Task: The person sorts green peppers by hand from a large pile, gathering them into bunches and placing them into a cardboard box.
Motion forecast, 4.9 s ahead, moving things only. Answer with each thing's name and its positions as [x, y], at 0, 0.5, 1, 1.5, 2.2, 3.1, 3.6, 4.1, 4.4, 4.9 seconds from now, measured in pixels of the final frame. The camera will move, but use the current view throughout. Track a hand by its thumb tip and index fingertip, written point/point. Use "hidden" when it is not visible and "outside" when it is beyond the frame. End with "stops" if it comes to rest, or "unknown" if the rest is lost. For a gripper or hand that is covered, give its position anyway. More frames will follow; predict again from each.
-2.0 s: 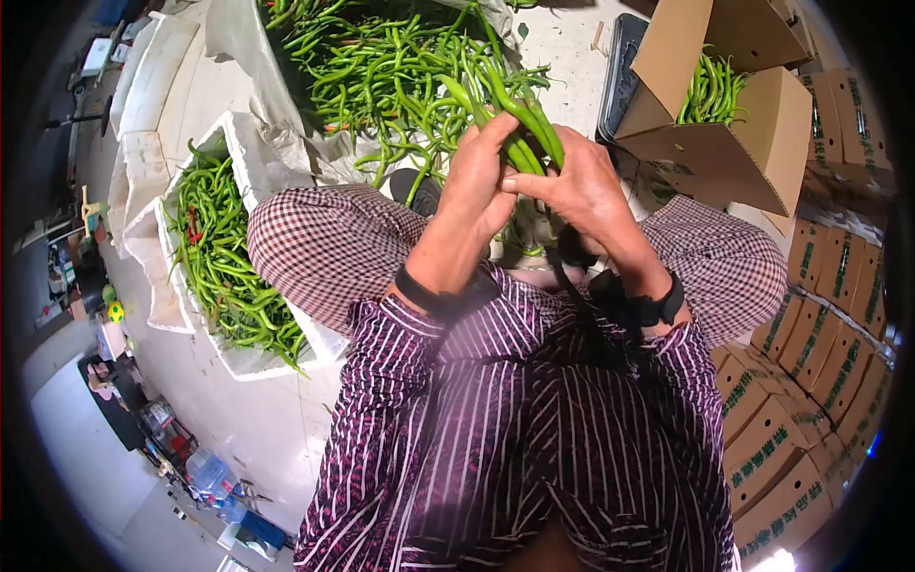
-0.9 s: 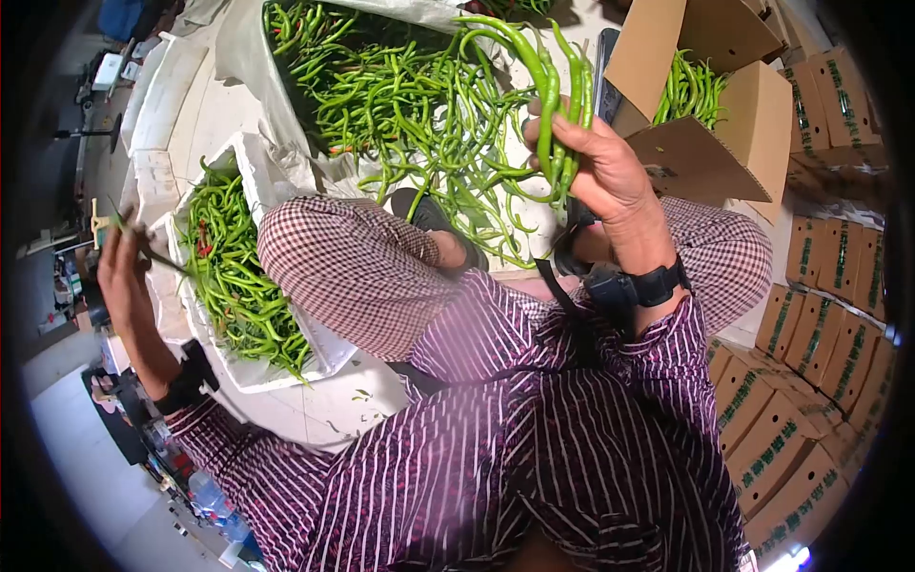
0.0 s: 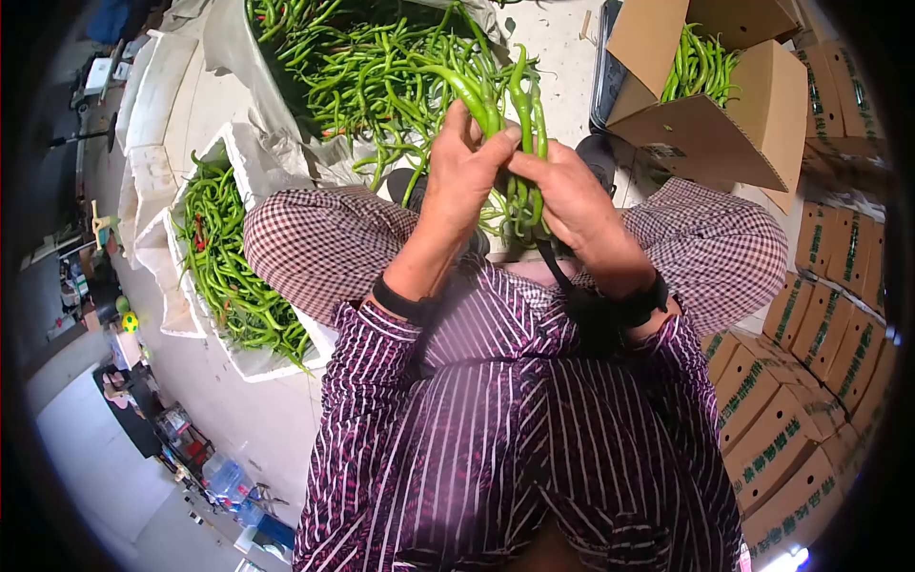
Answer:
bunch of green peppers: [512, 143] [518, 133] [520, 137] [531, 143] [524, 160] [721, 86] hidden hidden hidden hidden
left hand: [502, 117]/[500, 107] [538, 150]/[516, 118] [525, 140]/[535, 119] [507, 134]/[520, 130] [511, 115]/[520, 125] [276, 117]/[282, 103] [417, 143]/[417, 139] [438, 127]/[434, 118] [405, 106]/[407, 103] [385, 81]/[373, 61]
right hand: [505, 151]/[489, 138] [548, 109]/[508, 110] [533, 117]/[513, 110] [539, 114]/[508, 113] [518, 160]/[501, 138] [780, 100]/[770, 98] [532, 156]/[528, 153] [511, 157]/[510, 148] [492, 135]/[494, 132] [512, 114]/[506, 122]

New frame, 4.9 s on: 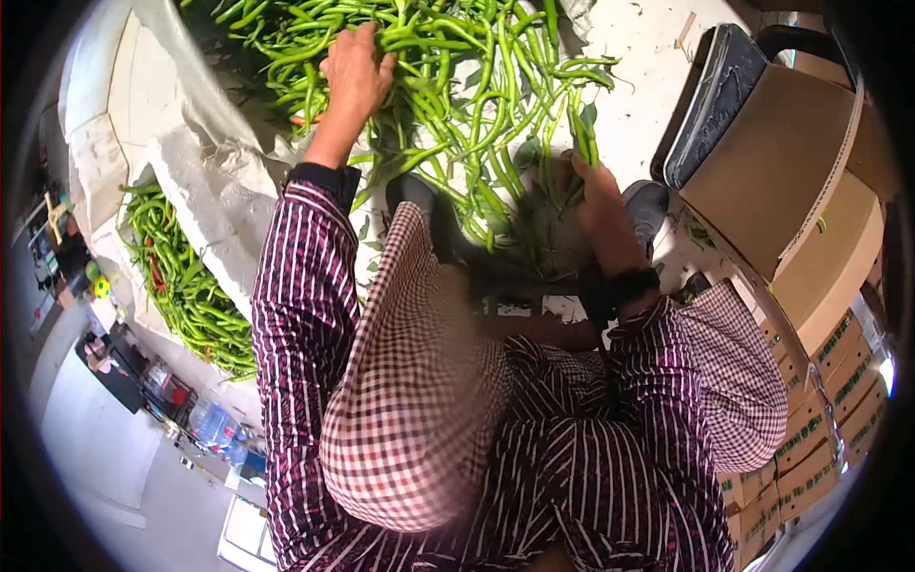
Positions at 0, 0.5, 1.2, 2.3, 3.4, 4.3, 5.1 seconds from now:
bunch of long green peppers: hidden hidden [503, 58] [484, 84] [410, 79] hidden hidden
small bunch of green peppers: [583, 140] [575, 141] [561, 58] [608, 102] [550, 79] [683, 161] [783, 324]
left hand: [392, 57]/[374, 24] [410, 116]/[410, 87] [518, 73]/[495, 55] [493, 115]/[499, 103] [413, 137]/[427, 96] unknown
right hand: [579, 152]/[565, 156] [582, 150]/[566, 140] [556, 63]/[557, 56] [599, 119]/[592, 125] [557, 72]/[521, 65] [764, 403]/[754, 323] [793, 473]/[805, 445]

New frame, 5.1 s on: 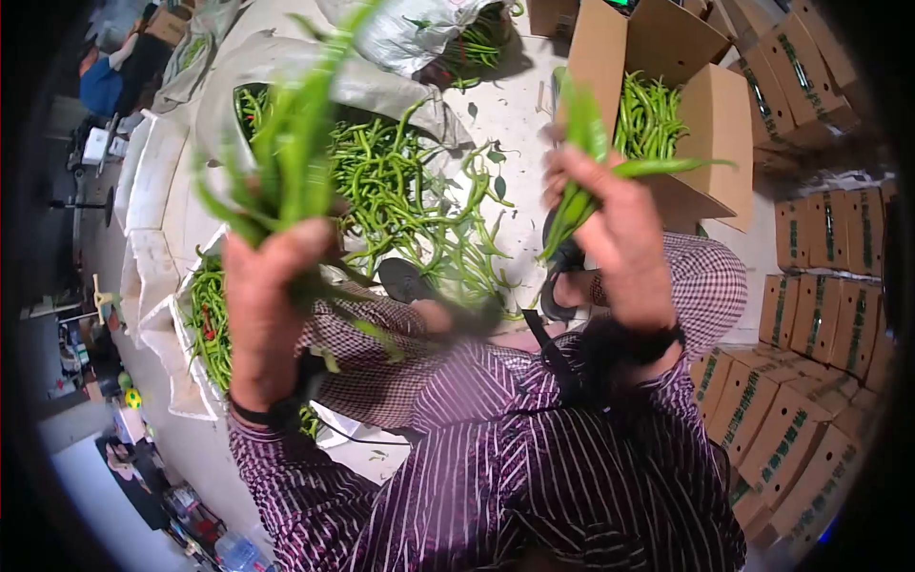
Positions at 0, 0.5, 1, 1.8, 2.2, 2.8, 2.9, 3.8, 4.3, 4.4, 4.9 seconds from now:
bunch of long green peppers: [293, 179] [151, 349] [191, 376] [420, 244] [433, 235] [467, 233] [471, 234] [494, 212] [499, 212] stops
small bunch of green peppers: [583, 160] [651, 111] hidden hidden hidden hidden hidden hidden hidden hidden hidden
left hand: [313, 226]/[302, 171] [156, 352]/[160, 347] [174, 380]/[184, 359] [403, 220]/[421, 211] [429, 225]/[429, 199] [455, 222]/[469, 210] [454, 222]/[469, 210] [420, 217]/[439, 204] [456, 219]/[464, 205] stops
right hand: [572, 150]/[560, 137] [726, 85]/[711, 72] [423, 318]/[411, 295] [448, 261]/[450, 242] [449, 248]/[450, 235] [474, 220]/[461, 211] [466, 234]/[454, 219] [500, 217]/[479, 195] [508, 218]/[477, 202] [510, 215]/[481, 202] [506, 233]/[481, 213]

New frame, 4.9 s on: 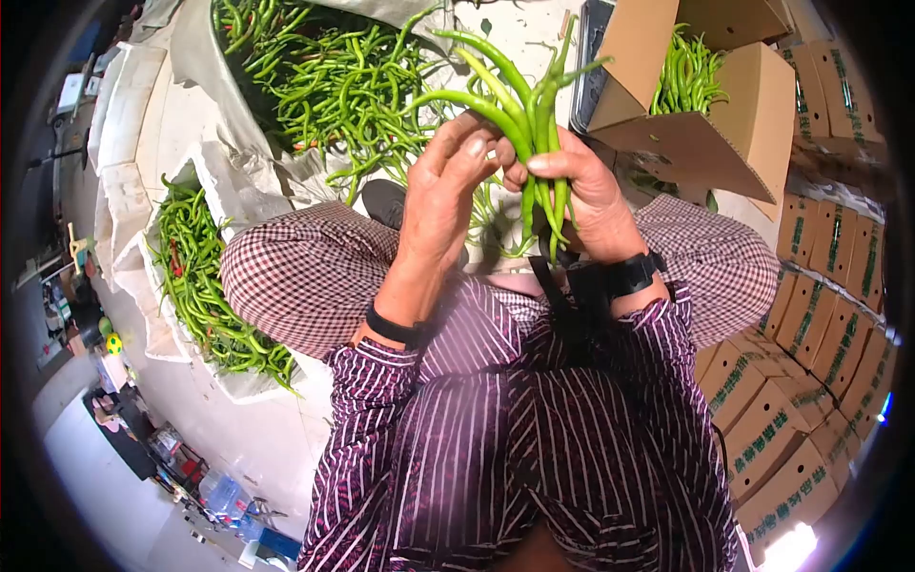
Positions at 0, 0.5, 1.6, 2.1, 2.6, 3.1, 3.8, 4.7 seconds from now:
bunch of long green peppers: [536, 136] [514, 147] [760, 100] [657, 41] hidden hidden hidden hidden
bunch of curved green peppers: hidden hidden hidden hidden hidden [378, 74] [436, 94] [433, 116]
handful of slender green peppers: hidden hidden hidden hidden hidden hidden [508, 76] [489, 65]
left hand: [478, 140]/[490, 118] [500, 143]/[504, 107] [246, 126]/[268, 94] [322, 153]/[328, 145] [413, 154]/[418, 135] [392, 84]/[396, 84] [448, 100]/[448, 97] [440, 124]/[442, 121]
right hand: [541, 161]/[507, 131] [518, 203]/[494, 161] [771, 97]/[763, 95] [702, 133]/[673, 121] [499, 151]/[497, 156] [493, 146]/[502, 145] [498, 85]/[504, 97] [486, 78]/[494, 77]

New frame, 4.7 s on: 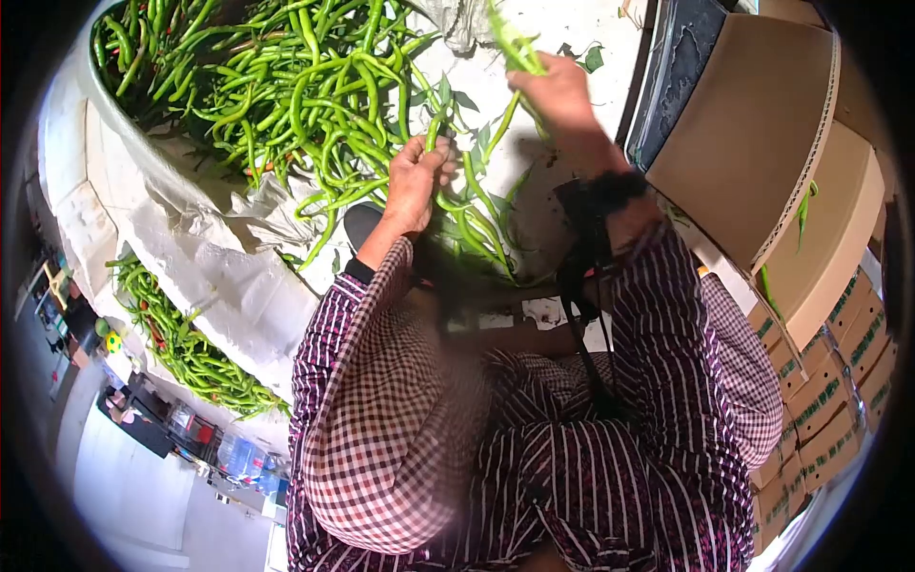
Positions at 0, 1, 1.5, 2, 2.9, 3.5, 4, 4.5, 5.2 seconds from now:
bunch of curved green peppers: [433, 136] [399, 161] [431, 187] [402, 122] [417, 99] [477, 101] [392, 142] outside [482, 470]
handful of slender green peppers: [520, 54] [586, 116] [524, 195] [552, 127] [553, 76] [580, 123] [589, 156] [632, 357] [551, 479]
left hand: [444, 150]/[447, 144] [417, 176]/[420, 167] [431, 206]/[422, 193] [413, 138]/[413, 127] [437, 104]/[437, 98] [486, 126]/[475, 108] [400, 147]/[419, 139] unknown
right hand: [516, 79]/[525, 72] [580, 94]/[573, 89] [510, 214]/[522, 209] [525, 148]/[524, 144] [524, 91]/[524, 94] [565, 135]/[547, 118] [586, 142]/[546, 104] [657, 368]/[599, 281] [547, 501]/[534, 449]

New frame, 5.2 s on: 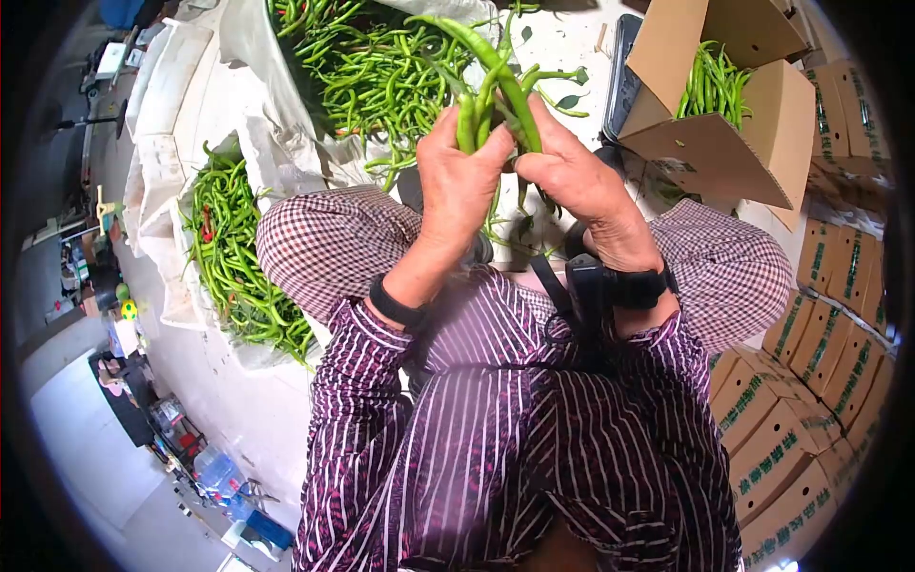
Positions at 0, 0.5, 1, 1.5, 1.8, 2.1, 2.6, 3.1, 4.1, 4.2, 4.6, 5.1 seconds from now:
bunch of curved green peppers: [475, 114] [479, 114] [500, 139] [499, 134] [512, 130] [514, 135] [506, 121] [543, 111] [590, 105] [596, 106] [614, 100] [595, 113]
handful of slender green peppers: [518, 114] [545, 132] [546, 145] [539, 146] [585, 118] [581, 95] hidden hidden hidden hidden hidden hidden
curved green pepper: hidden hidden hidden hidden hidden hidden hidden hidden [573, 161] [578, 159] [586, 165] [491, 135]
left hand: [507, 131]/[501, 116] [511, 121]/[505, 114] [523, 126]/[517, 117] [507, 113]/[515, 108] [535, 136]/[527, 125] [536, 139]/[530, 126] [519, 115]/[522, 106] [543, 140]/[536, 102] [552, 187]/[547, 165] [550, 181]/[548, 167] [547, 190]/[547, 174] [473, 159]/[498, 149]
right hand: [525, 163]/[505, 100] [530, 138]/[511, 106] [532, 130]/[520, 113] [525, 133]/[513, 128] [569, 98]/[550, 93] [562, 98]/[552, 86] [511, 171]/[526, 109] [540, 117]/[535, 98] [611, 94]/[572, 73] [643, 85]/[572, 70] [636, 82]/[591, 65] [597, 118]/[572, 84]

